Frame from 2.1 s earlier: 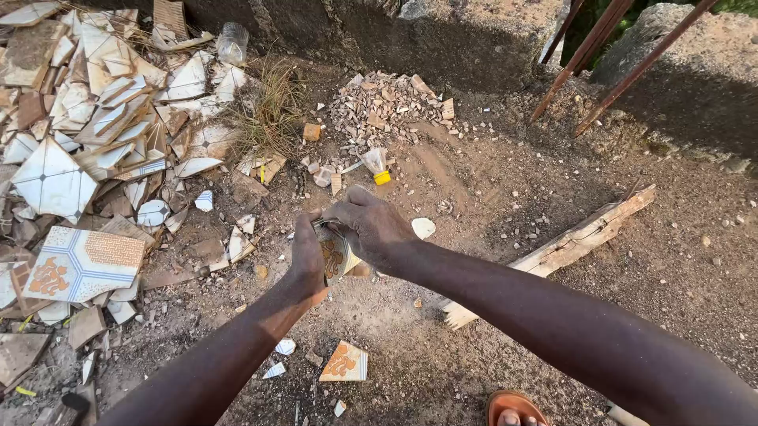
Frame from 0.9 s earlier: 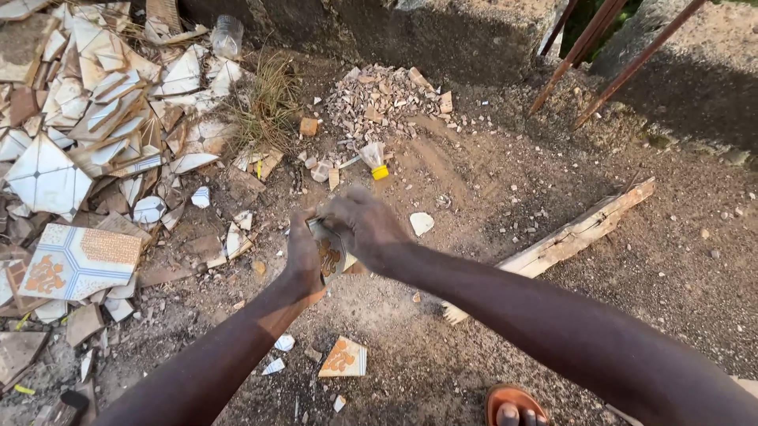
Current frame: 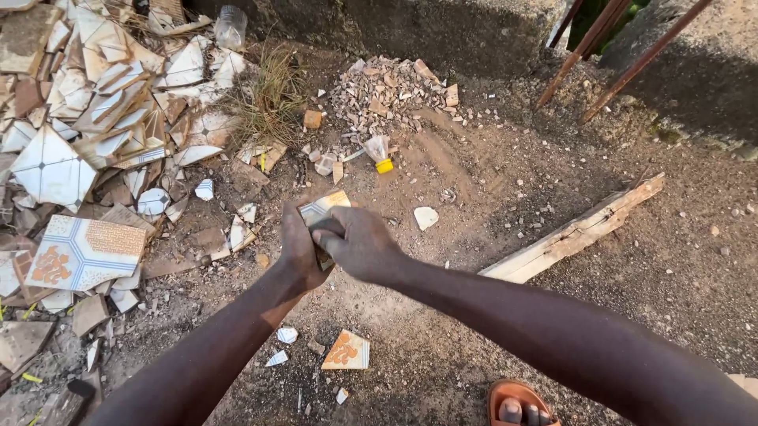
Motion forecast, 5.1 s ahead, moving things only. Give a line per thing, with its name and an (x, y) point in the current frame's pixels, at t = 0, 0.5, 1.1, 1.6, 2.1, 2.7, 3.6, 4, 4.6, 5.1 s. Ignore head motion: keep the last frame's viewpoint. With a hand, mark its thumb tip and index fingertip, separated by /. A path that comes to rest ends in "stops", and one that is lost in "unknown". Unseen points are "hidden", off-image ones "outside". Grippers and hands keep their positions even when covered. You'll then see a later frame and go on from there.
patterned ceramic tile piece: (324, 225) (328, 230) (350, 243) (385, 232) (339, 232) (336, 234) (347, 238) (347, 227) (340, 236) (341, 234)
small dark green sandpaper piece: (327, 230) (329, 222) (367, 193) (411, 197) (383, 225) (418, 221) (419, 222) (382, 206) (381, 220) (385, 226)
left hand: (294, 198)/(338, 207) (308, 201)/(339, 211) (323, 197)/(368, 216) (348, 190)/(396, 214) (342, 216)/(355, 216) (298, 202)/(342, 205) (319, 199)/(363, 216) (313, 187)/(358, 199) (315, 192)/(359, 212) (316, 191)/(361, 208)
right hand: (321, 239)/(330, 239) (328, 232)/(332, 221) (353, 198)/(358, 191) (399, 195)/(398, 204) (387, 225)/(390, 221) (352, 279)/(356, 221) (412, 241)/(431, 206) (386, 229)/(391, 216) (376, 248)/(395, 247) (371, 256)/(369, 219)

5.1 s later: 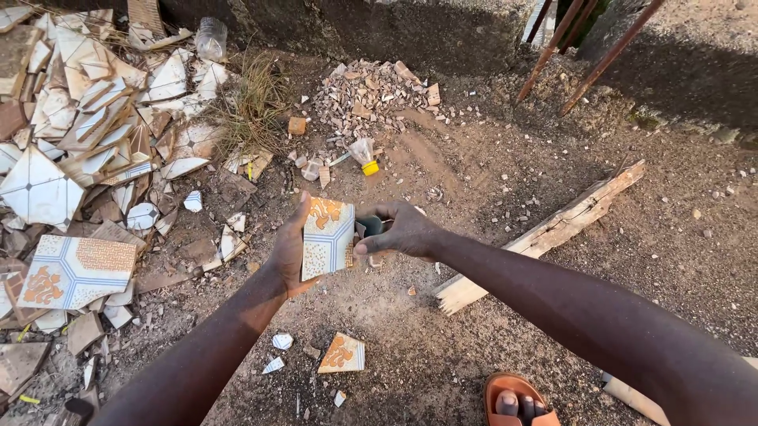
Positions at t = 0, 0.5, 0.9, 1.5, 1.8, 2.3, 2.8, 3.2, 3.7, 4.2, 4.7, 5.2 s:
patterned ceramic tile piece: (328, 237) (332, 240) (337, 241) (339, 247) (343, 252) (339, 247) (338, 246) (338, 245) (337, 247) (335, 251) stops
small dark green sandpaper piece: (371, 226) (386, 210) (379, 203) (356, 219) (355, 216) (354, 220) (357, 215) (354, 217) (353, 218) (336, 217) (336, 216) (327, 213)
left hand: (301, 196)/(348, 210) (291, 199)/(348, 211) (301, 199)/(356, 209) (304, 208)/(350, 218) (312, 210)/(319, 214) (308, 204)/(347, 222) (311, 203)/(350, 216) (310, 203)/(350, 218) (308, 203)/(346, 214) (296, 203)/(345, 218) (291, 203)/(317, 210) (296, 203)/(302, 206)
right hand: (360, 257)/(356, 221) (371, 225)/(365, 212) (367, 208)/(363, 206) (353, 210)/(351, 210) (352, 206)/(353, 212) (346, 209)/(347, 214) (350, 214)/(351, 217) (350, 214)/(351, 216) (350, 208)/(347, 211) (330, 223)/(323, 218) (328, 217)/(320, 218) (329, 208)/(321, 209)

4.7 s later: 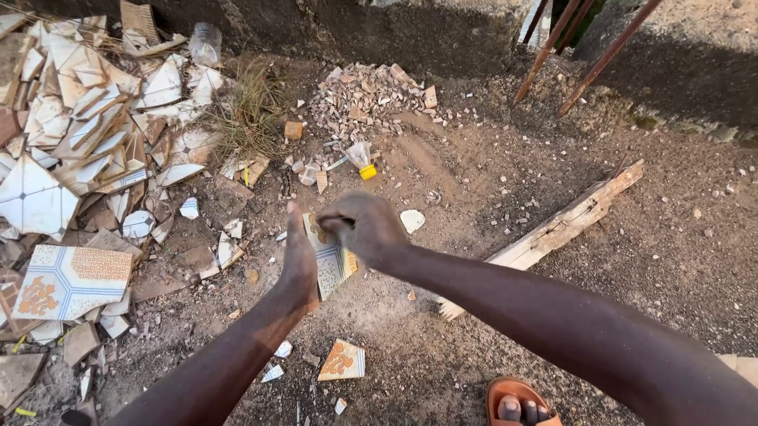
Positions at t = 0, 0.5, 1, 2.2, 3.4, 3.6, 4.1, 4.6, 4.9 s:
patterned ceramic tile piece: (330, 254) (327, 257) (325, 259) (313, 241) (323, 248) (319, 251) (329, 255) (323, 249) (321, 242)
small dark green sandpaper piece: (333, 221) (324, 219) (324, 233) (313, 253) (333, 221) (318, 224) (321, 222) (324, 226) (342, 219)
left hand: (287, 209)/(314, 215) (292, 209)/(298, 211) (288, 209)/(304, 210) (276, 212)/(318, 214) (290, 202)/(335, 225) (284, 208)/(321, 214) (299, 210)/(333, 216) (283, 205)/(328, 214) (303, 188)/(326, 207)
right hand: (325, 222)/(317, 224) (326, 213)/(318, 215) (328, 214)/(319, 226) (315, 246)/(305, 252) (330, 218)/(327, 222) (313, 225)/(316, 229) (311, 221)/(319, 227) (316, 227)/(320, 230) (328, 237)/(335, 197)

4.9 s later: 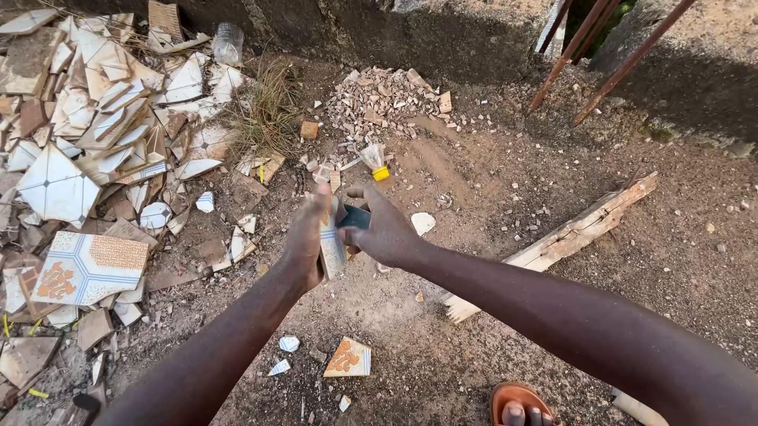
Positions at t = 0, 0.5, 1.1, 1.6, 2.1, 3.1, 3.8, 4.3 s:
small dark green sandpaper piece: (354, 218) (355, 222) (348, 229) (344, 224) (339, 220) (328, 229) (330, 218) (342, 212)
left hand: (317, 187)/(339, 206) (337, 201)/(334, 207) (336, 216)/(341, 202) (332, 221)/(333, 221) (327, 217)/(338, 211) (292, 201)/(338, 218) (298, 198)/(337, 220) (317, 195)/(342, 202)
right hand: (340, 235)/(348, 196) (334, 233)/(344, 229) (354, 254)/(339, 221) (363, 252)/(346, 211) (360, 235)/(342, 220) (337, 246)/(323, 227) (336, 235)/(322, 221) (331, 217)/(322, 230)

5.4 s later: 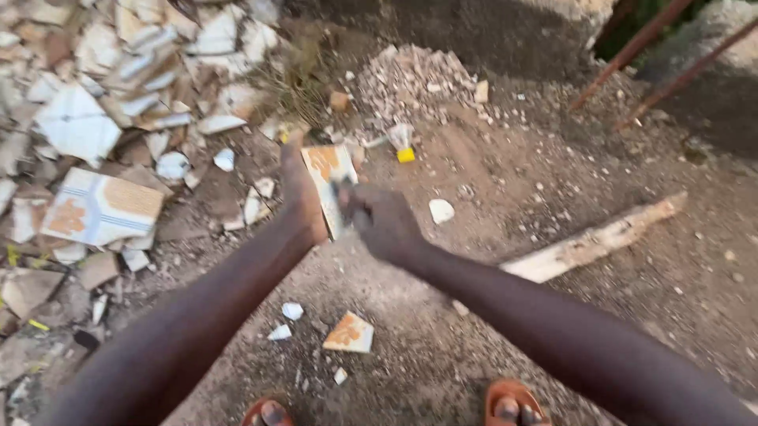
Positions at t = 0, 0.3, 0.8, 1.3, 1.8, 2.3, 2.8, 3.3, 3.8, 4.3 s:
patterned ceramic tile piece: (332, 188) (335, 189) (338, 190) (338, 177) (347, 184) (339, 166) (339, 186) (359, 209) (348, 208) (364, 186)
small dark green sandpaper piece: (343, 199) (336, 195) (327, 198) (360, 166) (379, 165) (370, 157) (442, 174) (434, 184) (423, 197) (452, 193)
left hand: (295, 130)/(344, 142) (302, 140)/(353, 151) (306, 152)/(349, 166) (318, 113)/(359, 142) (324, 129)/(365, 145) (304, 125)/(352, 132) (318, 135)/(357, 150) (326, 148)/(378, 179) (329, 150)/(362, 166) (304, 137)/(354, 146)
right hand: (340, 195)/(332, 185) (339, 204)/(328, 191) (339, 214)/(331, 210) (366, 149)/(362, 163) (373, 181)/(358, 173) (357, 174)/(347, 178) (429, 200)/(432, 188) (434, 204)/(429, 192) (433, 210)/(426, 201) (375, 202)/(373, 201)

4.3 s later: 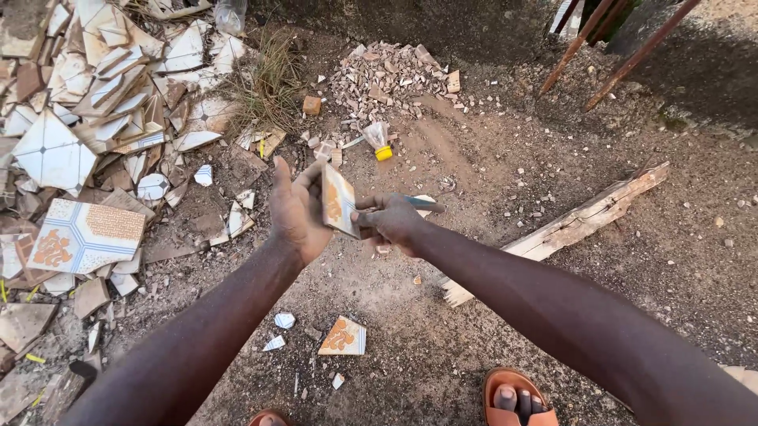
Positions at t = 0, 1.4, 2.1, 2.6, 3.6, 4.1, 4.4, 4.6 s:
patterned ceramic tile piece: (339, 201) (317, 196) (322, 206) (354, 181) (324, 200) (342, 207) (326, 211) (322, 202)
left hand: (270, 161)/(325, 163) (267, 163)/(297, 183) (310, 165)/(335, 181) (283, 139)/(337, 158) (283, 165)/(330, 179) (291, 179)/(336, 187) (290, 179)/(350, 194) (272, 173)/(330, 187)
right hand: (352, 216)/(351, 216) (303, 253)/(317, 188) (328, 197)/(324, 208) (390, 175)/(375, 173) (321, 242)/(318, 191) (312, 246)/(319, 186) (315, 232)/(335, 195) (310, 284)/(305, 215)

